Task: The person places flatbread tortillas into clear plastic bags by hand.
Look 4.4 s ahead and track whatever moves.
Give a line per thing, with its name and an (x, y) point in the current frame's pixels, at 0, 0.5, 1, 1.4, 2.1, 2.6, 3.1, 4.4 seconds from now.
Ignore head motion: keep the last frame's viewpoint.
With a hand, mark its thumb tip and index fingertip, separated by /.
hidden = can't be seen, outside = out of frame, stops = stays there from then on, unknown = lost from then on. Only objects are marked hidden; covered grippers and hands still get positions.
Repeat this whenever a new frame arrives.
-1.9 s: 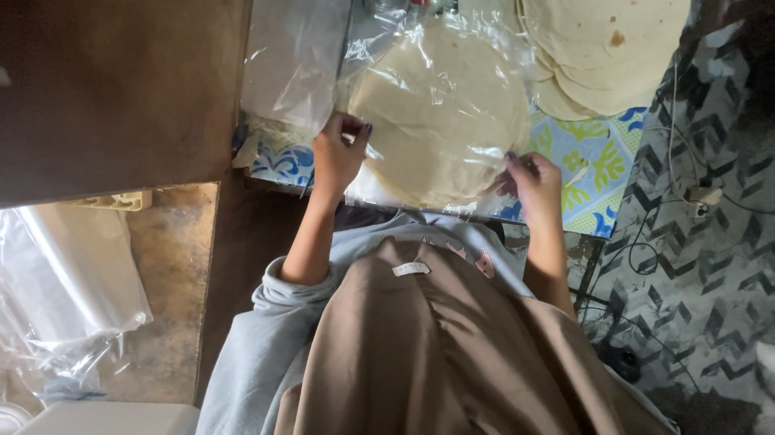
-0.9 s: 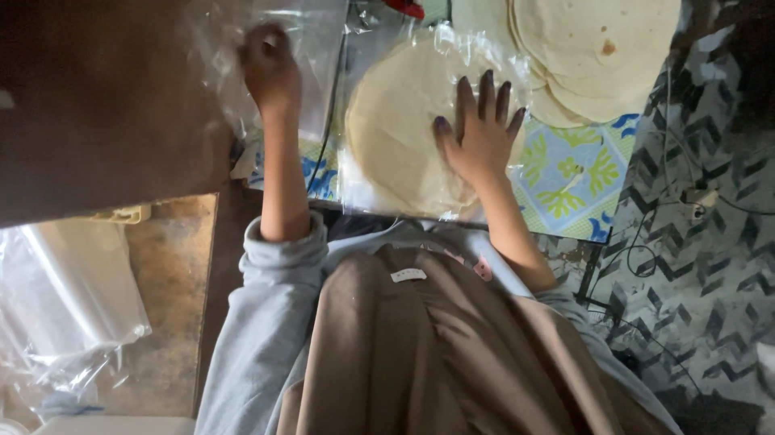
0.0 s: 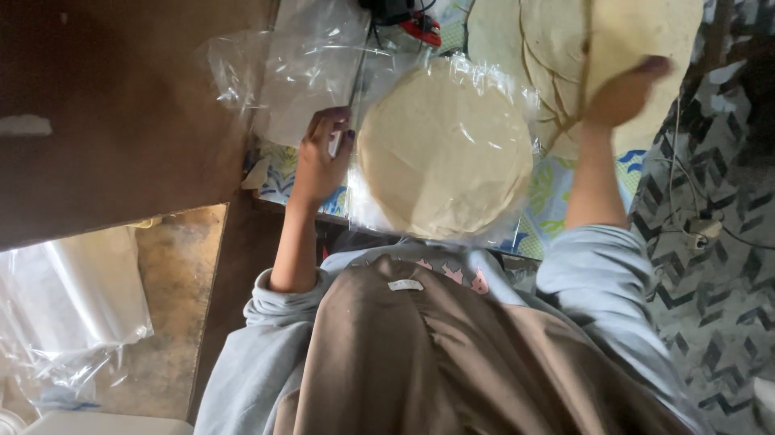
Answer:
speckled tortilla: (636, 54) (595, 112) (516, 222) (439, 140) (438, 137) stops
clear plastic sheet: (272, 70) (272, 70) (272, 70) (272, 70) (272, 70) (301, 69) (411, 189) (433, 133)
left hand: (348, 137)/(346, 113) (396, 165)/(400, 149) (432, 224)/(437, 192) (376, 143)/(367, 124) (379, 174)/(368, 158) (290, 90)/(285, 77) (382, 119)/(401, 115) (360, 156)/(354, 147)

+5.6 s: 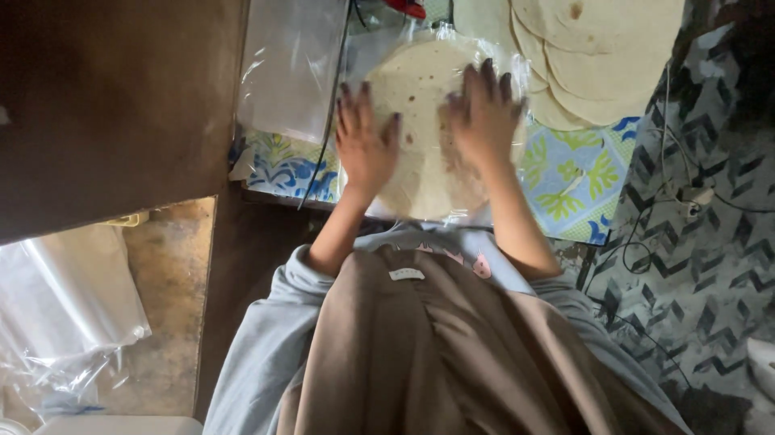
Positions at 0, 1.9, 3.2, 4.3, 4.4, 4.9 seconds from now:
tortilla with one brown spot: (593, 14) (542, 122) (432, 124) stops
clear plastic sheet: hidden hidden (291, 70) (449, 112) (447, 117) (454, 121)
left hand: (396, 121)/(368, 89) (442, 118)/(446, 99) (301, 94)/(275, 77) (362, 134)/(374, 122) (379, 142)/(382, 128) (413, 165)/(426, 167)

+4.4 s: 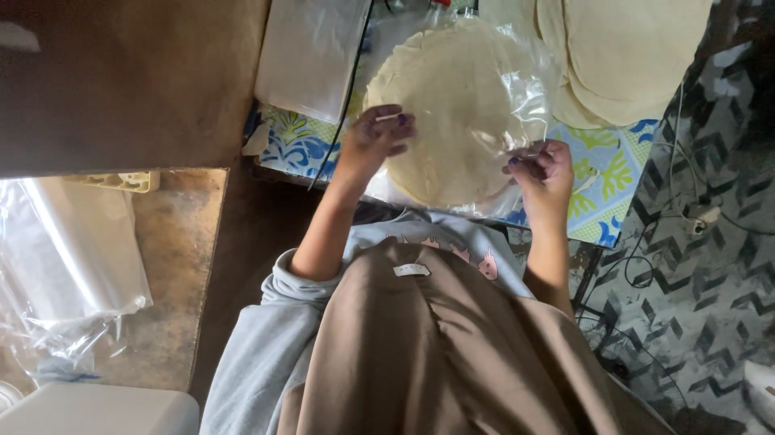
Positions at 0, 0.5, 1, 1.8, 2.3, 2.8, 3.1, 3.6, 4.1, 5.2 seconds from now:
clear plastic sheet: (470, 106) (477, 112) (478, 119) (461, 99) (446, 89) (318, 69) (311, 51) stops
clear plastic sheet: (470, 106) (476, 112) (477, 118) (663, 146) (723, 140) (473, 103) (462, 119) (471, 110) (503, 104) (453, 109)
left hand: (396, 128)/(400, 114) (430, 155)/(443, 157) (466, 181)/(455, 177) (389, 138)/(370, 143) (403, 143)/(345, 81) (326, 69)/(329, 56) (326, 58)/(274, 8) (410, 79)/(400, 41) (386, 109)/(375, 99) (372, 152)/(371, 134)
right hand: (515, 162)/(535, 146) (519, 168)/(538, 147) (458, 206)/(473, 167) (710, 174)/(706, 173) (731, 224)/(749, 194) (509, 166)/(524, 143) (542, 155)/(573, 139) (562, 143)/(594, 131) (606, 115)/(664, 78) (520, 180)/(536, 162)

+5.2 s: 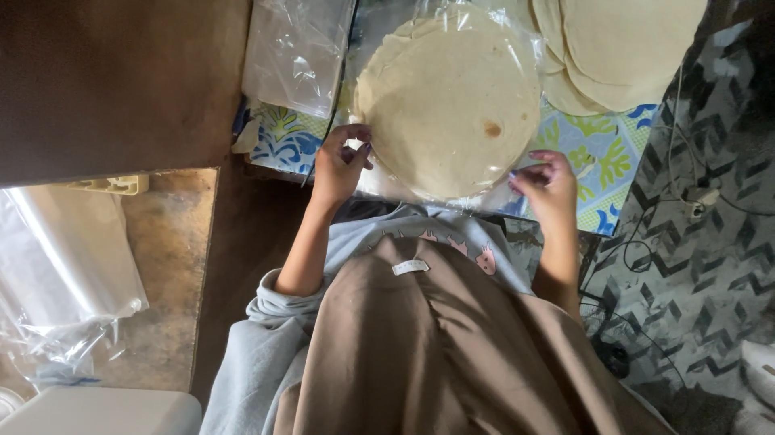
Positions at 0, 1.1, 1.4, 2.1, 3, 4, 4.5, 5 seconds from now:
pale plain tortilla: (631, 27) (631, 27) (631, 27) (631, 27) (644, 25) (596, 170) (559, 280) (563, 105)
left hand: (367, 148)/(366, 131) (428, 75)/(416, 33) (421, 44)/(419, 26) (450, 112)/(443, 68) (428, 53)/(409, 28) (368, 121)/(366, 91) (491, 280)/(519, 231) (449, 87)/(448, 69)
right hand: (517, 174)/(533, 155) (497, 58)/(524, 18) (517, 54)/(524, 44) (478, 90)/(493, 56) (586, 25)/(595, 17) unknown

